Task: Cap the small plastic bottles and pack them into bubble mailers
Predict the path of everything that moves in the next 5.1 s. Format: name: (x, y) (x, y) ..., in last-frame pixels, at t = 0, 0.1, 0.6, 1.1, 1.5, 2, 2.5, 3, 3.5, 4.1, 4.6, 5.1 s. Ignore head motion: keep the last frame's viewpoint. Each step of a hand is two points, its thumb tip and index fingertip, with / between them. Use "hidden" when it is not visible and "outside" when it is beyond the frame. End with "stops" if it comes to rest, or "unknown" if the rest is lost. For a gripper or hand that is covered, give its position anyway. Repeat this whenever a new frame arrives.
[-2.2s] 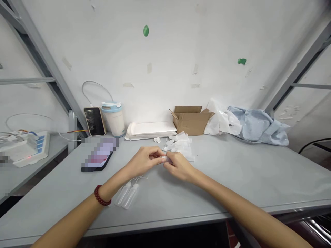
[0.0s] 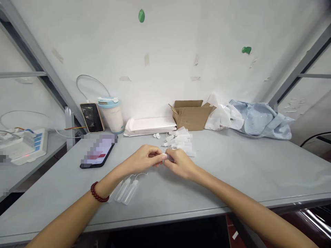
small translucent plastic bottle: (167, 157) (167, 157) (167, 157) (169, 156) (169, 160) (168, 159) (168, 155) (169, 144) (165, 149) (166, 148) (167, 148) (178, 133)
small white bottle cap: (164, 156) (164, 156) (165, 155) (166, 154) (167, 158) (166, 157) (165, 153) (159, 144) (159, 147) (160, 147) (162, 148) (173, 132)
left hand: (167, 157)/(163, 164) (167, 157)/(164, 164) (167, 153)/(159, 167) (169, 155)/(166, 163) (169, 158)/(163, 167) (168, 157)/(161, 168) (166, 153)/(163, 164) (161, 146)/(162, 144) (162, 144)/(162, 154) (162, 144)/(159, 158) (163, 149)/(161, 159) (152, 135)/(155, 133)
right hand: (165, 160)/(171, 163) (164, 160)/(171, 163) (166, 160)/(166, 163) (166, 159)/(171, 164) (166, 163)/(171, 165) (166, 162)/(171, 163) (168, 160)/(165, 157) (169, 148)/(173, 132) (166, 151)/(160, 146) (167, 150)/(162, 145) (167, 147)/(170, 155) (178, 134)/(175, 132)

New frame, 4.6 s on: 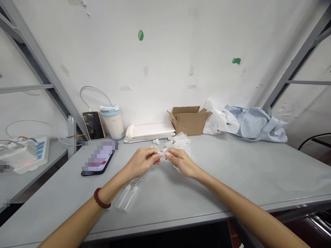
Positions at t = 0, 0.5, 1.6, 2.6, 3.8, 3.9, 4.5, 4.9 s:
small translucent plastic bottle: (166, 154) (176, 139) (179, 140) hidden hidden hidden hidden hidden
small translucent plastic bottle: (131, 198) (131, 198) (131, 198) (131, 198) (156, 168) (157, 169) (156, 170) (157, 166)
small white bottle cap: (161, 154) (172, 138) (174, 139) hidden hidden hidden hidden hidden
small white bottle cap: (154, 141) (154, 141) (143, 155) (145, 153) (149, 156) (149, 157) (149, 162) (149, 161)
left hand: (162, 155)/(161, 165) (152, 141)/(155, 140) (146, 156)/(143, 157) (147, 154)/(147, 153) (155, 157)/(154, 157) (155, 158)/(153, 159) (154, 162)/(153, 167) (154, 164)/(154, 164)
right hand: (165, 153)/(170, 161) (177, 140)/(173, 138) (177, 139)/(177, 136) (117, 215)/(139, 193) (156, 178)/(151, 160) (156, 177)/(151, 160) (157, 177)/(150, 164) (159, 170)/(153, 162)

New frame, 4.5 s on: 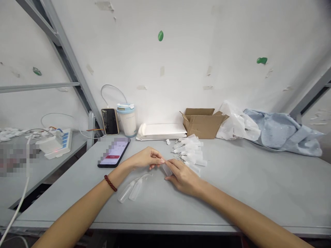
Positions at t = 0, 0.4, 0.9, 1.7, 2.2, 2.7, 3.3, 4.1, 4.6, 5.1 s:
small translucent plastic bottle: (167, 169) (168, 166) (170, 165) (172, 163) (173, 164) (172, 166) (172, 158) stops
small white bottle cap: (162, 161) (163, 160) (164, 161) (167, 160) (166, 163) (166, 164) (167, 156) (168, 157) (169, 159) (169, 160)
left hand: (166, 162)/(164, 166) (166, 163)/(165, 164) (168, 163)/(166, 165) (170, 158)/(165, 170) (170, 166)/(165, 172) (170, 170)/(163, 176) (169, 157)/(166, 168) (170, 155)/(167, 164) (172, 160)/(171, 164) (173, 159)/(166, 169)
right hand: (167, 177)/(161, 163) (170, 171)/(164, 161) (173, 166)/(166, 160) (173, 165)/(168, 159) (173, 166)/(168, 162) (173, 167)/(169, 163) (173, 161)/(171, 157) (173, 161)/(174, 157) (174, 160)/(176, 160) (175, 161)/(174, 163)

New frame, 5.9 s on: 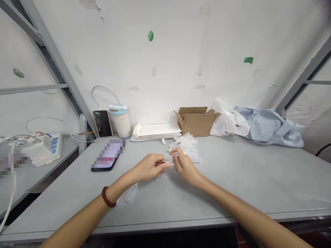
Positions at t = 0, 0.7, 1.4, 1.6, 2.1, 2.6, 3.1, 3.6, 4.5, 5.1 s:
small translucent plastic bottle: (170, 164) (173, 165) (185, 135) (184, 138) (184, 139) hidden hidden hidden hidden hidden
small translucent plastic bottle: (131, 194) (131, 194) (131, 194) (131, 194) (131, 194) (131, 194) (131, 194) (139, 187) (165, 157) (164, 160)
small white bottle cap: (167, 163) (168, 163) (181, 135) (179, 139) (179, 140) hidden hidden hidden hidden hidden
small white bottle cap: (163, 143) (163, 143) (163, 143) (164, 144) (163, 148) (151, 150) (145, 147) (142, 146) (154, 150) (156, 156)
left hand: (170, 165)/(164, 172) (171, 166)/(167, 171) (160, 145)/(165, 141) (162, 145)/(163, 146) (163, 149)/(164, 150) (153, 151)/(153, 152) (150, 148)/(150, 149) (151, 146)/(151, 147) (160, 152)/(161, 156) (160, 156)/(151, 165)
right hand: (173, 155)/(171, 156) (171, 153)/(170, 156) (187, 132)/(188, 133) (187, 135)/(188, 136) (190, 136)/(185, 136) (189, 134)/(187, 132) (124, 206)/(137, 184) (135, 196)/(143, 178) (164, 160)/(161, 154) (164, 162)/(158, 157)

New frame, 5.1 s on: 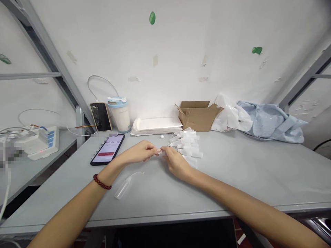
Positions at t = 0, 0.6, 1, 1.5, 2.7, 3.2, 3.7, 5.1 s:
small translucent plastic bottle: (165, 154) (166, 153) (166, 152) (166, 150) (167, 155) (169, 153) (168, 153) (186, 136)
small white bottle cap: (162, 136) (162, 136) (162, 136) (162, 136) (162, 136) (162, 136) (162, 136) (156, 146)
left hand: (162, 151)/(152, 159) (164, 151)/(159, 158) (164, 151)/(161, 158) (164, 145)/(157, 157) (166, 154)/(160, 161) (167, 149)/(160, 161) (166, 150)/(161, 162) (154, 147)/(158, 150)
right hand: (165, 157)/(159, 151) (165, 154)/(158, 150) (165, 154)/(161, 154) (165, 154)/(162, 146) (162, 158)/(162, 152) (165, 154)/(166, 149) (166, 148)/(168, 150) (183, 143)/(181, 140)

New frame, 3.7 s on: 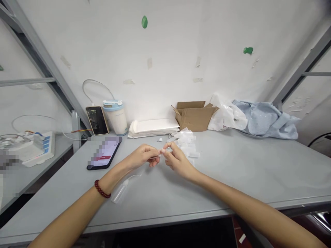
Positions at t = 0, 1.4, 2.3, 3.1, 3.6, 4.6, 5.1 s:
small translucent plastic bottle: (164, 154) (183, 137) hidden hidden hidden hidden hidden
small translucent plastic bottle: (120, 192) (120, 192) (118, 194) (168, 153) (168, 151) (167, 152) (168, 154)
small white bottle cap: (160, 139) (153, 148) (151, 151) (157, 145) (160, 145) (162, 151) (162, 153)
left hand: (162, 152)/(158, 163) (151, 149)/(155, 152) (152, 152)/(154, 150) (157, 148)/(157, 144) (161, 145)/(163, 143) (165, 146)/(162, 150) (165, 153)/(160, 151)
right hand: (162, 150)/(164, 151) (180, 144)/(178, 141) (101, 214)/(129, 181) (167, 160)/(164, 144) (169, 156)/(163, 144) (169, 156)/(162, 149) (168, 155)/(166, 147)

